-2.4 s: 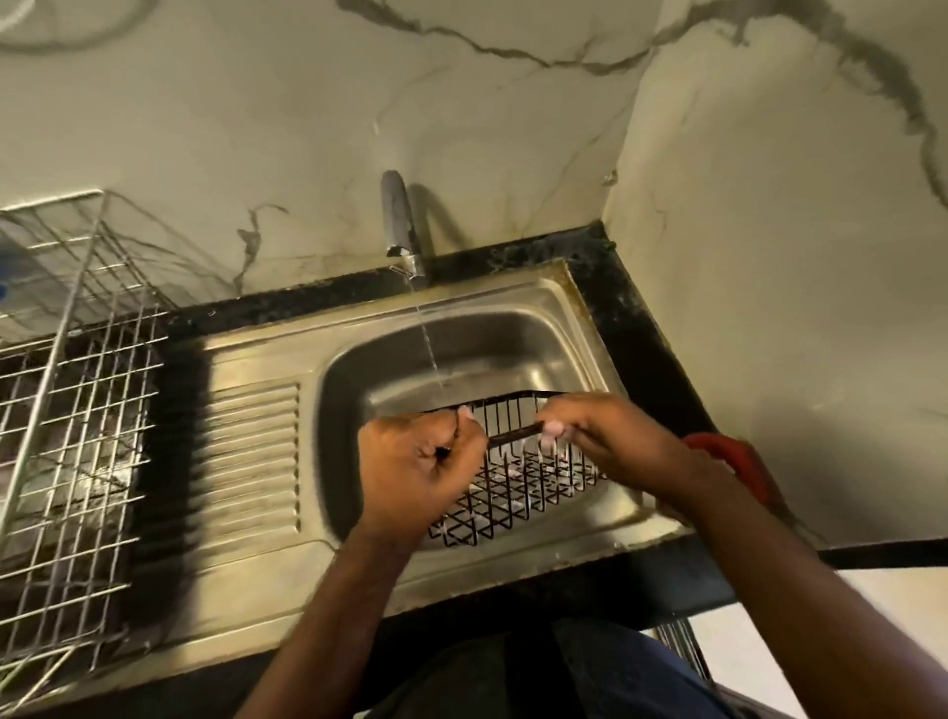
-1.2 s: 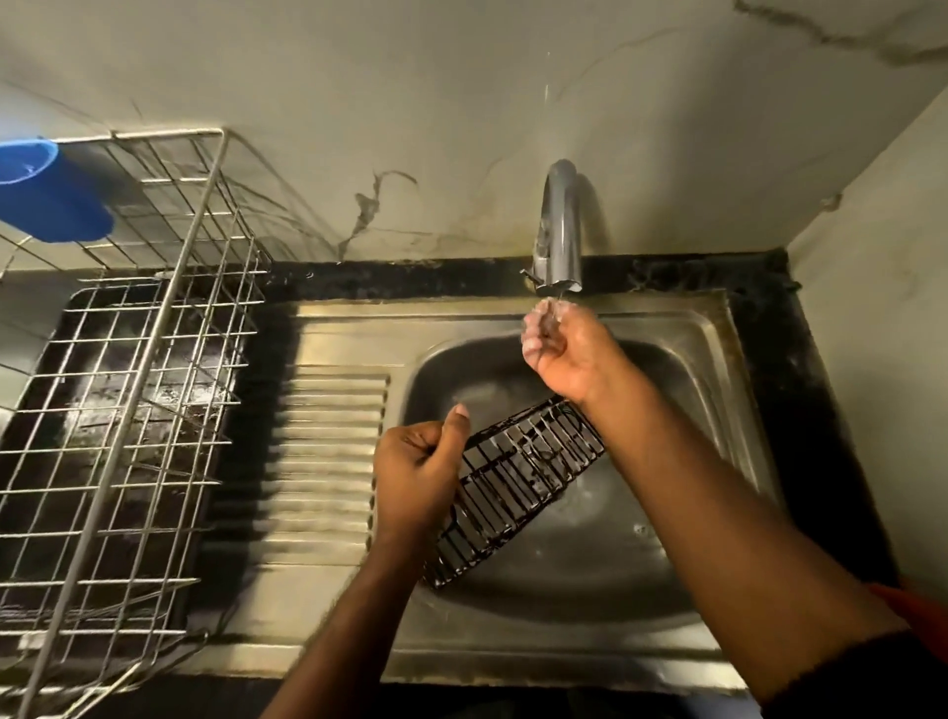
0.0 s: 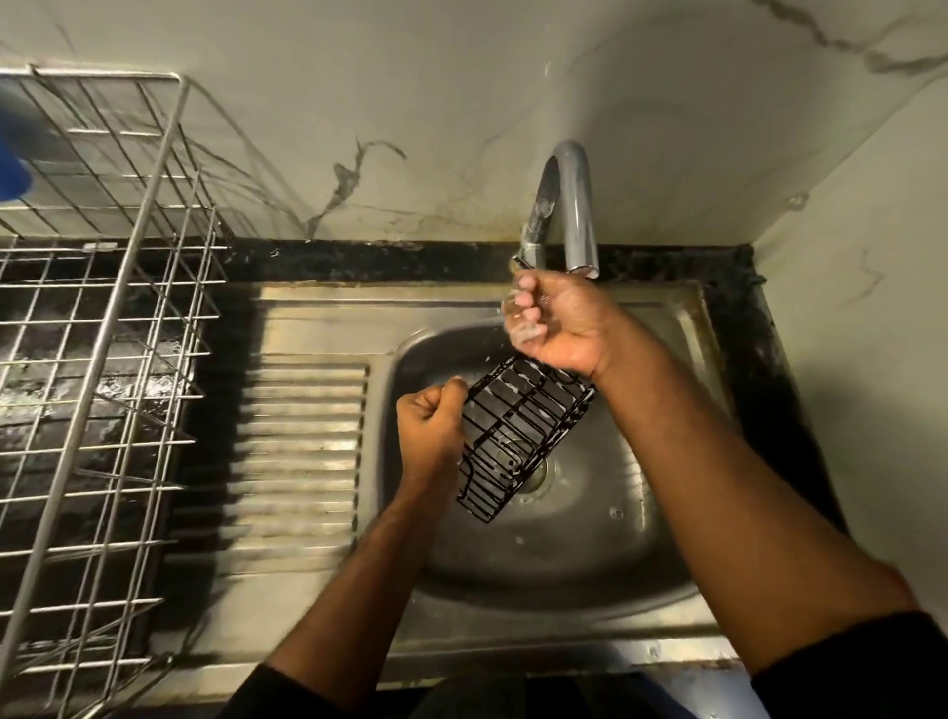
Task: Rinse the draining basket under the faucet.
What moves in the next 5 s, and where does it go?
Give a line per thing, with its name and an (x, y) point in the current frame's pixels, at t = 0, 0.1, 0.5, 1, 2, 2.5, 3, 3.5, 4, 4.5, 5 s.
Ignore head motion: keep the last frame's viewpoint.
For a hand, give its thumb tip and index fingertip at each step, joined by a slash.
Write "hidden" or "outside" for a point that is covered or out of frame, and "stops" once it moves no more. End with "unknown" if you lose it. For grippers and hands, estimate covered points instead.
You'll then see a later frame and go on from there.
black wire draining basket: (518, 430) (521, 424) (518, 419) (528, 420) (544, 396) (559, 387) (542, 389) (519, 384) (507, 390) (483, 396) (490, 415)
left hand: (460, 382)/(460, 420) (459, 378)/(460, 417) (461, 374)/(468, 409) (469, 370)/(473, 408) (484, 327)/(479, 335) (514, 283)/(511, 305) (477, 301)/(479, 321) (430, 301)/(439, 321) (408, 318)/(415, 338) (380, 329)/(381, 351) (400, 345)/(402, 366)
right hand: (525, 278)/(539, 277) (525, 275)/(543, 276) (518, 314)/(529, 304) (517, 261)/(517, 291) (569, 294)/(547, 308) (550, 290)/(531, 303) (513, 326)/(515, 284) (454, 348)/(450, 285) (461, 343)/(452, 278) (457, 338)/(443, 279) (490, 333)/(482, 281)

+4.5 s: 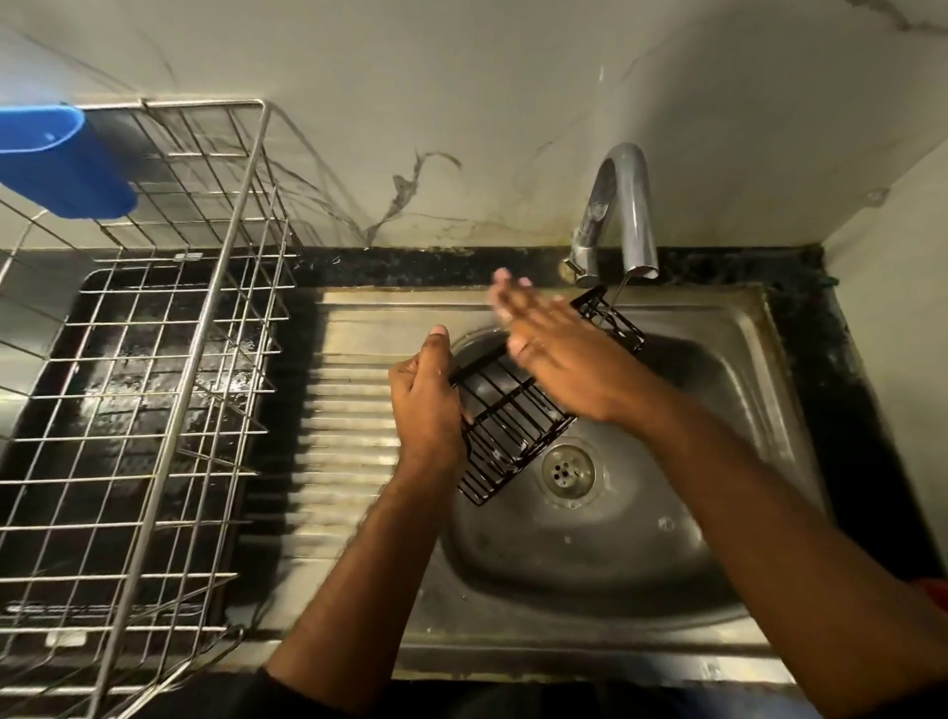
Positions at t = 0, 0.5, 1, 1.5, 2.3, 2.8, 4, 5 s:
black wire draining basket: (536, 396) (544, 415) (557, 399) (559, 398) (590, 395) (584, 388) (545, 427) (565, 423)
left hand: (439, 330)/(438, 351) (458, 344)/(459, 365) (462, 343)/(461, 360) (456, 342)/(459, 359) (493, 331)/(503, 349) (496, 337)/(494, 355) (465, 347)/(495, 403) (568, 323)/(581, 338)
right hand: (511, 339)/(499, 281) (544, 334)/(536, 283) (557, 341)/(547, 289) (543, 347)/(538, 289) (547, 327)/(547, 268) (561, 317)/(561, 269) (585, 302)/(592, 294) (595, 308)/(574, 318)

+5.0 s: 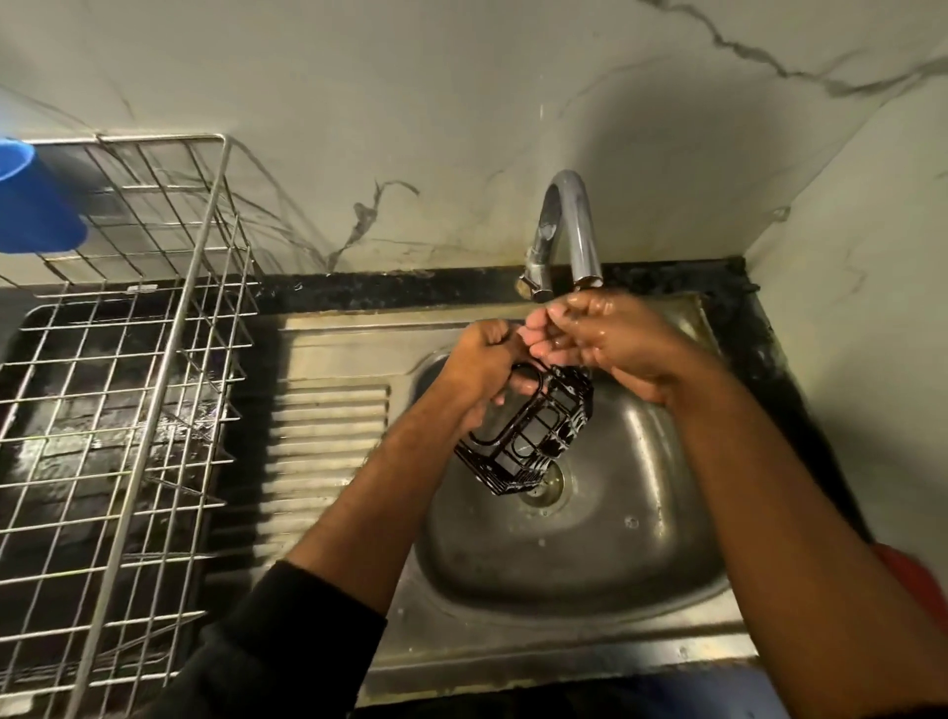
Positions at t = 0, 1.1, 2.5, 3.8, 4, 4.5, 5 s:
black wire draining basket: (530, 427) (523, 401) (522, 388) (532, 391) (542, 399) (531, 403) (522, 396)
left hand: (527, 333)/(539, 347) (561, 321)/(557, 338) (495, 322)/(481, 366) (472, 340)/(492, 383) (466, 346)/(488, 388) (469, 359)/(489, 402) (452, 356)/(470, 404)
right hand: (550, 316)/(532, 327) (564, 320)/(541, 340) (560, 283)/(543, 298) (566, 336)/(531, 337) (580, 305)/(533, 305) (548, 318)/(511, 320) (539, 305)/(505, 304)

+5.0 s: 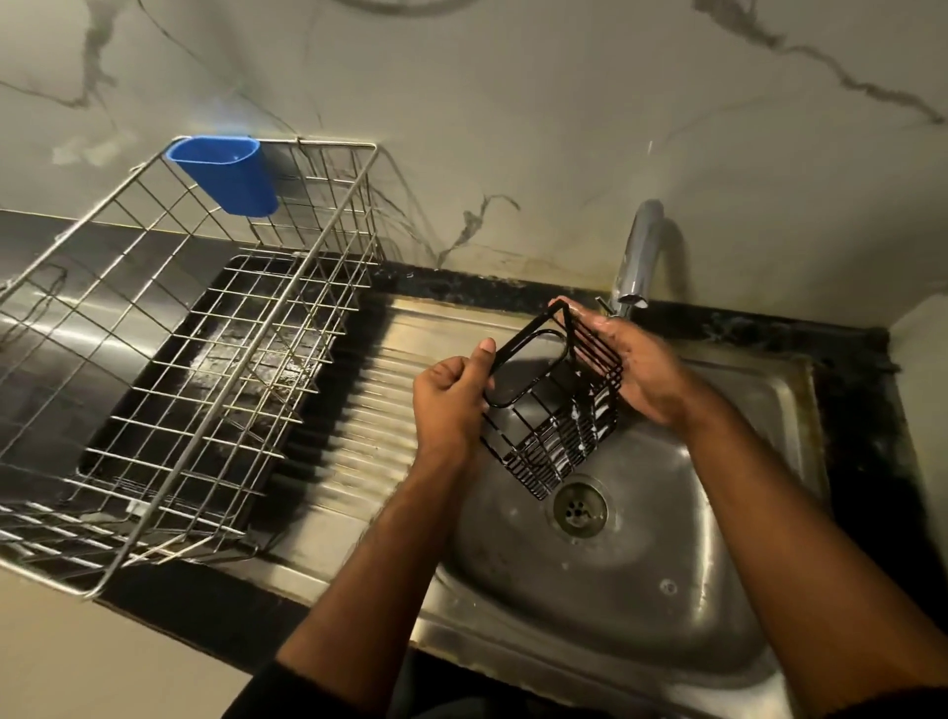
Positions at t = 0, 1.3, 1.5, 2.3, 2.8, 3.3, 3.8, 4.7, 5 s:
black wire draining basket: (551, 397) (579, 418) (584, 410) (579, 415) (595, 419) (584, 404) (572, 393) (542, 391) (544, 388)
left hand: (491, 342)/(493, 386) (537, 336)/(545, 373) (537, 336)/(552, 369) (540, 354)/(559, 395) (559, 347)/(574, 390) (556, 344)/(566, 387) (536, 336)/(552, 381) (489, 348)/(520, 397) (497, 346)/(510, 405)
right hand: (595, 321)/(560, 312) (653, 369)/(646, 341) (645, 387)/(643, 359) (630, 395)/(631, 354) (644, 394)/(649, 355) (624, 391)/(635, 355) (619, 377)/(623, 341) (590, 366)/(591, 343) (596, 374)/(590, 358)

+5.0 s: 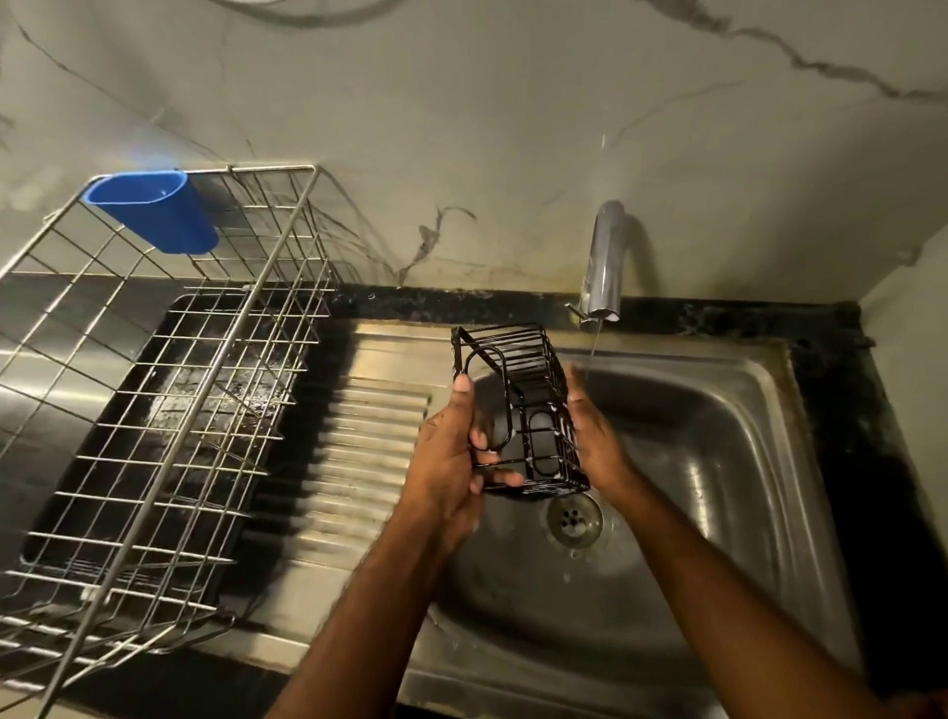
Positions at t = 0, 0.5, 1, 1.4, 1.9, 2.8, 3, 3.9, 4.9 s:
black wire draining basket: (521, 411) (522, 424) (563, 450) (619, 449) (598, 446) (599, 419) (596, 413) (603, 413) (589, 417)
left hand: (465, 376)/(486, 440) (413, 386)/(425, 448) (399, 432)/(471, 462) (413, 440)/(473, 450) (518, 445)/(532, 432) (566, 412)/(561, 401) (556, 400)/(559, 385) (557, 396)/(553, 372) (516, 387)/(530, 396)
right hand: (574, 387)/(567, 368) (611, 404)/(597, 399) (636, 400)/(644, 372) (611, 393)/(620, 362) (611, 376)/(638, 339) (613, 404)/(642, 376) (603, 404)/(643, 380) (626, 396)/(645, 378) (645, 432)/(661, 365)

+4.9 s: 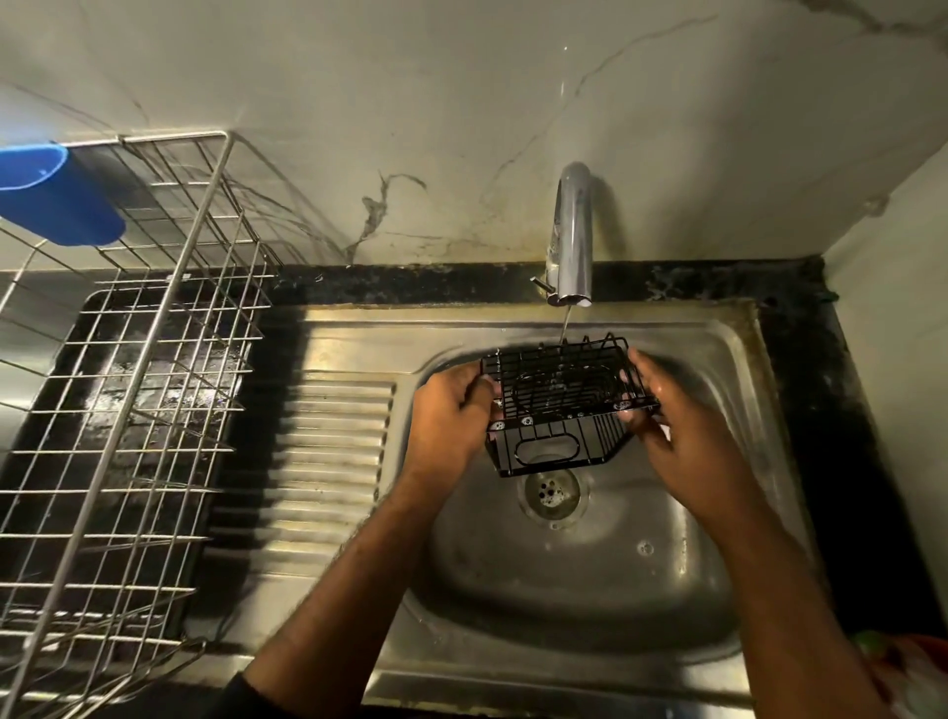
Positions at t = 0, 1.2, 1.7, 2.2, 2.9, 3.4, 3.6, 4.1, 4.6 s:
black wire draining basket: (563, 403) (586, 395) (636, 399) (622, 400) (626, 397) (649, 389) (641, 396) (635, 400) (631, 394)
left hand: (484, 377)/(500, 384) (508, 370)/(525, 361) (564, 360)/(574, 338) (545, 355)/(544, 338) (535, 422)/(539, 414) (551, 404)/(548, 416) (544, 409)/(543, 411) (538, 410)/(535, 405) (535, 410)/(531, 398)
right hand: (621, 414)/(635, 343) (671, 414)/(680, 340) (723, 428)/(726, 364) (702, 429)/(719, 365) (714, 415)/(727, 358) (745, 410)/(761, 351) (739, 421)/(749, 366) (733, 424)/(740, 374) (722, 420)/(730, 376)

